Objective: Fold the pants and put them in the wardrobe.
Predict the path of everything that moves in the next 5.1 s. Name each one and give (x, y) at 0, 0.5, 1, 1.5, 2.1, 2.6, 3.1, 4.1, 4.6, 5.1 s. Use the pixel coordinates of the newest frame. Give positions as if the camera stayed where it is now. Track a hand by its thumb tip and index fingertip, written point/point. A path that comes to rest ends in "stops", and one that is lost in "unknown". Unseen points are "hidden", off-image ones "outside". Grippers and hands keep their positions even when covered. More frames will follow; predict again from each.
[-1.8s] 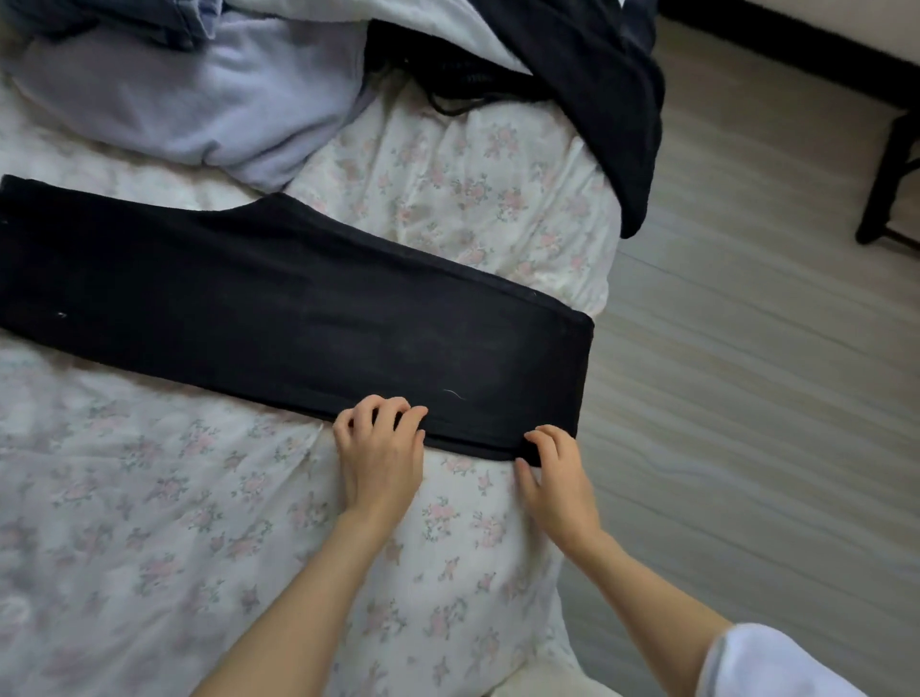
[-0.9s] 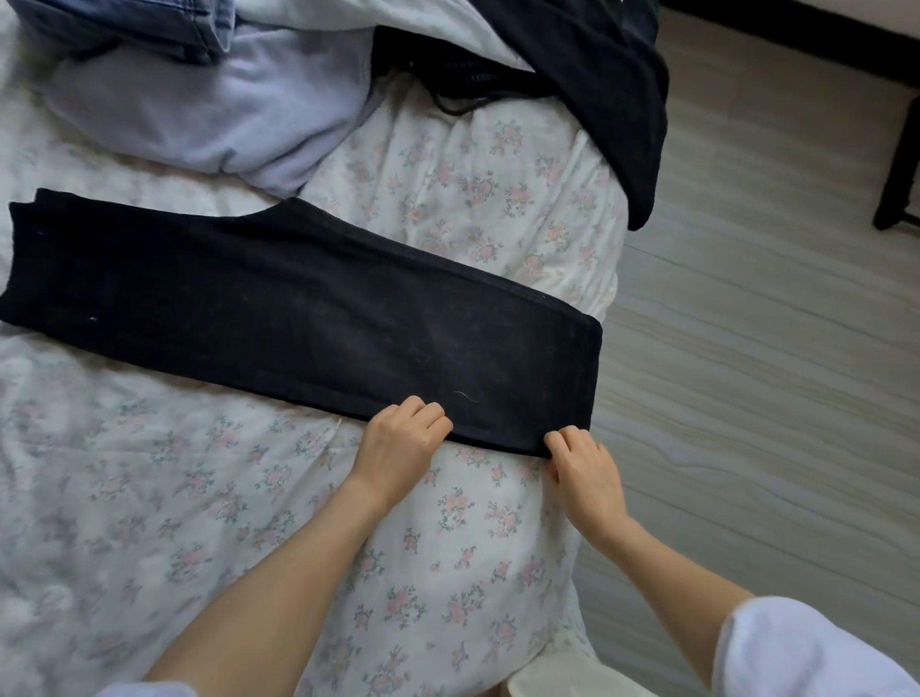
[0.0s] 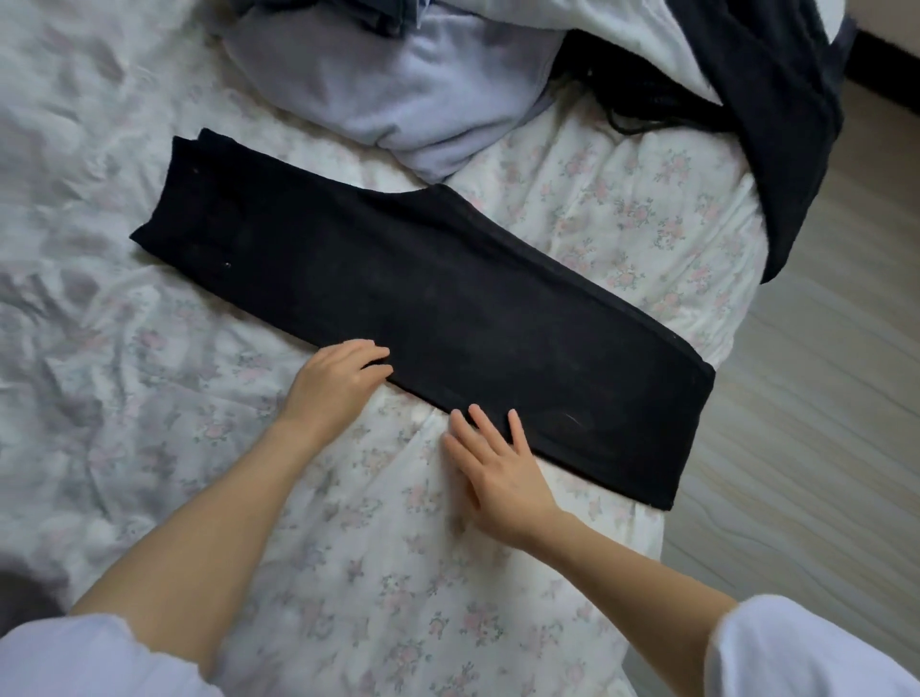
black pants with a paper tag: (424, 309) (425, 286) (407, 274) (487, 344) (503, 340) (506, 341) (484, 333) (547, 388) (558, 399) (592, 399)
left hand: (365, 399)/(382, 376) (223, 284)/(212, 295) (191, 209)/(194, 208) (360, 332)/(413, 322) (328, 321)/(303, 302) (350, 317)/(343, 302) (282, 278)/(283, 274) (597, 518)/(590, 421) (473, 393)/(457, 377) (544, 385)/(503, 361)
right hand: (473, 489)/(451, 437) (353, 342)/(344, 299) (372, 272)/(360, 268) (473, 240)/(494, 242) (508, 316)/(521, 299) (464, 378)/(451, 341) (370, 312)/(393, 268) (609, 356)/(589, 339) (653, 403)/(662, 383) (607, 426)/(603, 392)

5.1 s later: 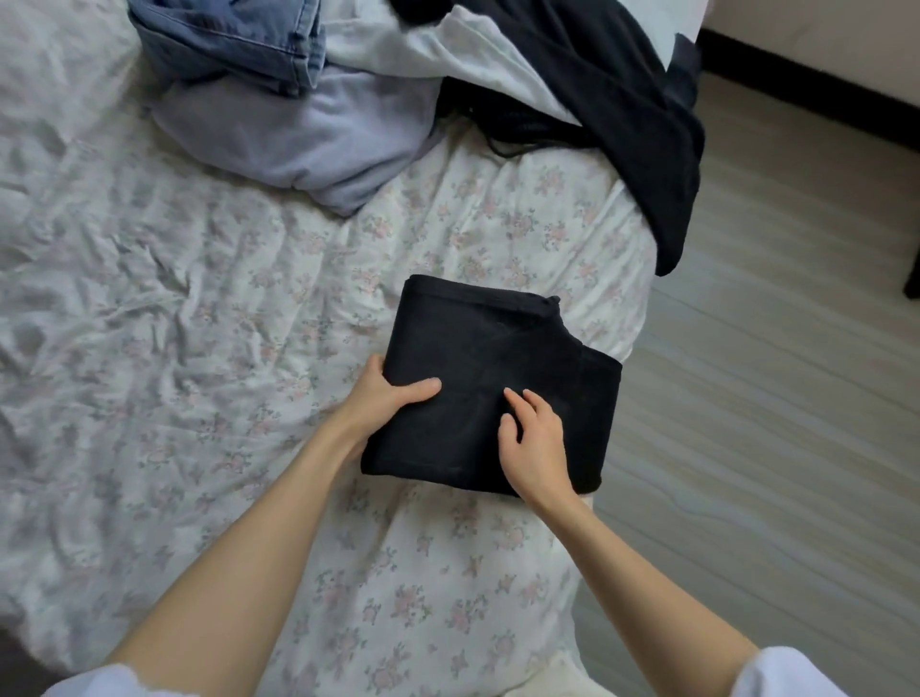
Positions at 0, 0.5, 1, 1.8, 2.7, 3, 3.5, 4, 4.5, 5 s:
black pants with a paper tag: (489, 388) (425, 393) (223, 438) (400, 429) (430, 430) (336, 453) outside hidden hidden hidden
left hand: (442, 379)/(412, 363) (366, 386)/(350, 340) (73, 424)/(38, 377) (344, 438)/(322, 398) (359, 414)/(348, 397) (237, 452)/(210, 446) outside unknown
right hand: (507, 412)/(508, 383) (464, 379)/(452, 351) (206, 416)/(213, 400) (465, 395)/(465, 384) (507, 413)/(524, 400) (441, 409)/(465, 366) outside unknown

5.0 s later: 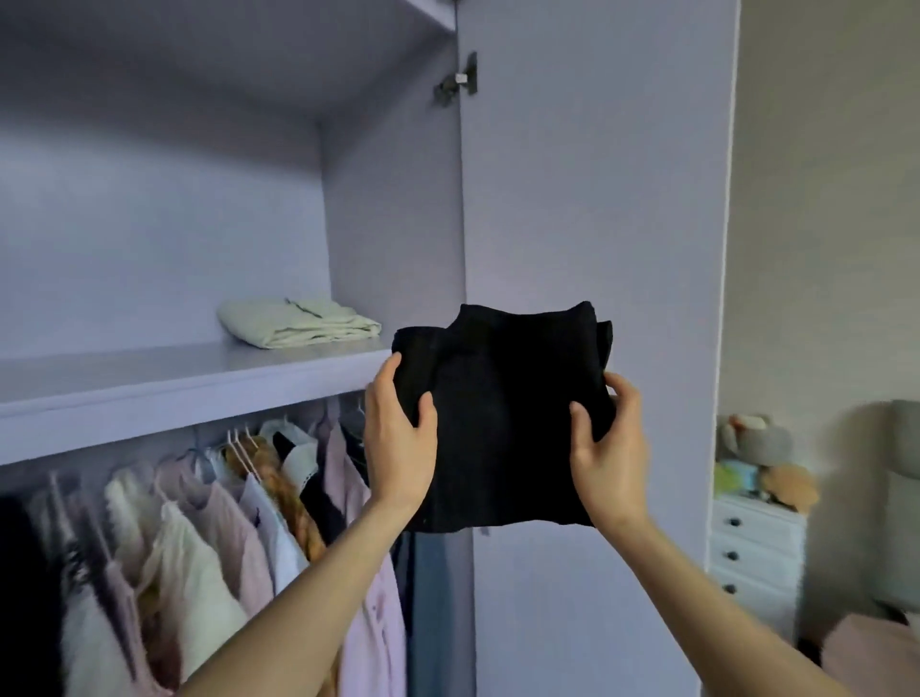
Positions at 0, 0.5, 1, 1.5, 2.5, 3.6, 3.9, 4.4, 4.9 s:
black pants with a paper tag: (503, 420) (226, 263) (136, 306) (129, 332) (213, 330) hidden hidden hidden hidden
left hand: (423, 388)/(393, 349) (118, 228)/(78, 180) (57, 283)/(23, 266) (84, 329)/(58, 331) outside unknown
right hand: (576, 400)/(595, 369) (301, 248)/(317, 227) (187, 272)/(199, 260) (188, 326)/(186, 317) (87, 627)/(46, 636) unknown

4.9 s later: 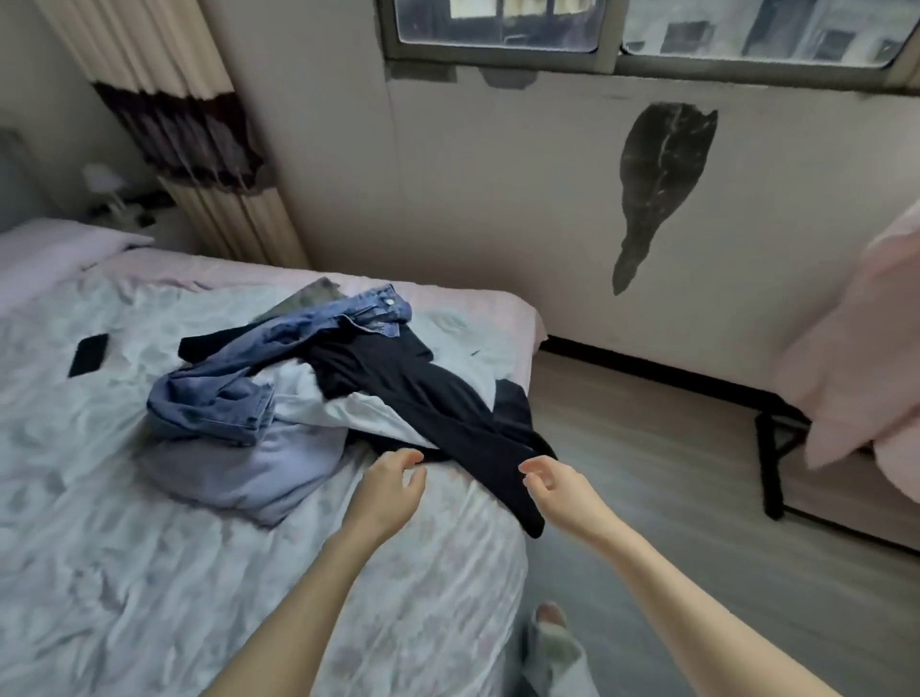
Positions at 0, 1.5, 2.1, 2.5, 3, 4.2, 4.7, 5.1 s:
blue denim jeans: (237, 377) (302, 352) (373, 366) (579, 398) outside hidden outside outside
left hand: (421, 467)/(423, 454) (369, 323)/(371, 318) (442, 364)/(447, 345) (662, 277)/(639, 225) outside outside outside outside
right hand: (530, 471)/(516, 463) (398, 301)/(396, 293) (517, 308)/(504, 301) (724, 309)/(689, 313) outside outside outside outside

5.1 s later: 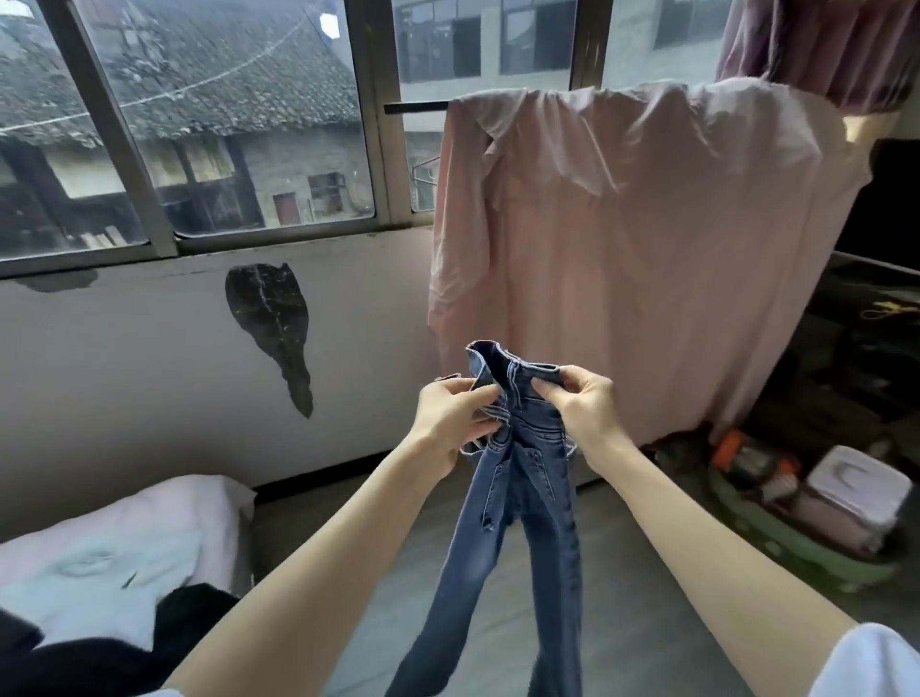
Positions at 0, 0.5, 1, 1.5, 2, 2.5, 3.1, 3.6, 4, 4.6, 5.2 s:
blue denim jeans: (517, 489) (471, 515) (459, 533) (454, 544) outside outside outside outside outside outside outside
left hand: (500, 393)/(503, 392) (447, 388)/(488, 395) (426, 443)/(426, 389) (419, 421)/(388, 429) outside unknown
right hand: (532, 383)/(529, 377) (478, 396)/(475, 386) (475, 388)/(453, 379) (453, 352)/(446, 343) outside outside outside outside outside outside (302, 693)/(306, 695)

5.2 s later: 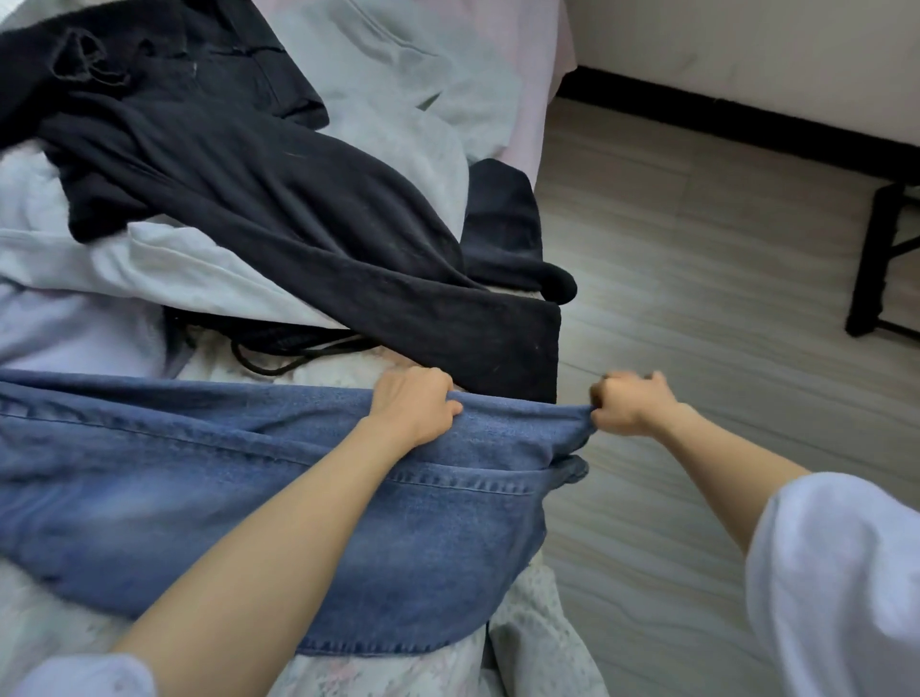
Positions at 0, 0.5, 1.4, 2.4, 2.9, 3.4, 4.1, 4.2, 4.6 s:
blue denim jeans: (273, 496) (245, 491) (255, 455) (286, 445) (286, 445) (292, 419) (309, 397) (322, 393) (369, 416)
left hand: (459, 388)/(443, 394) (360, 481)/(352, 460) (363, 391)/(356, 397) (155, 396)/(154, 369) (45, 384)/outside outside outside outside (72, 566)/(109, 513)
right hand: (603, 407)/(601, 408) (491, 493)/(483, 464) (555, 400)/(562, 412) (337, 448)/(300, 407) (184, 451)/(176, 415) outside outside outside (220, 407)/(224, 380)

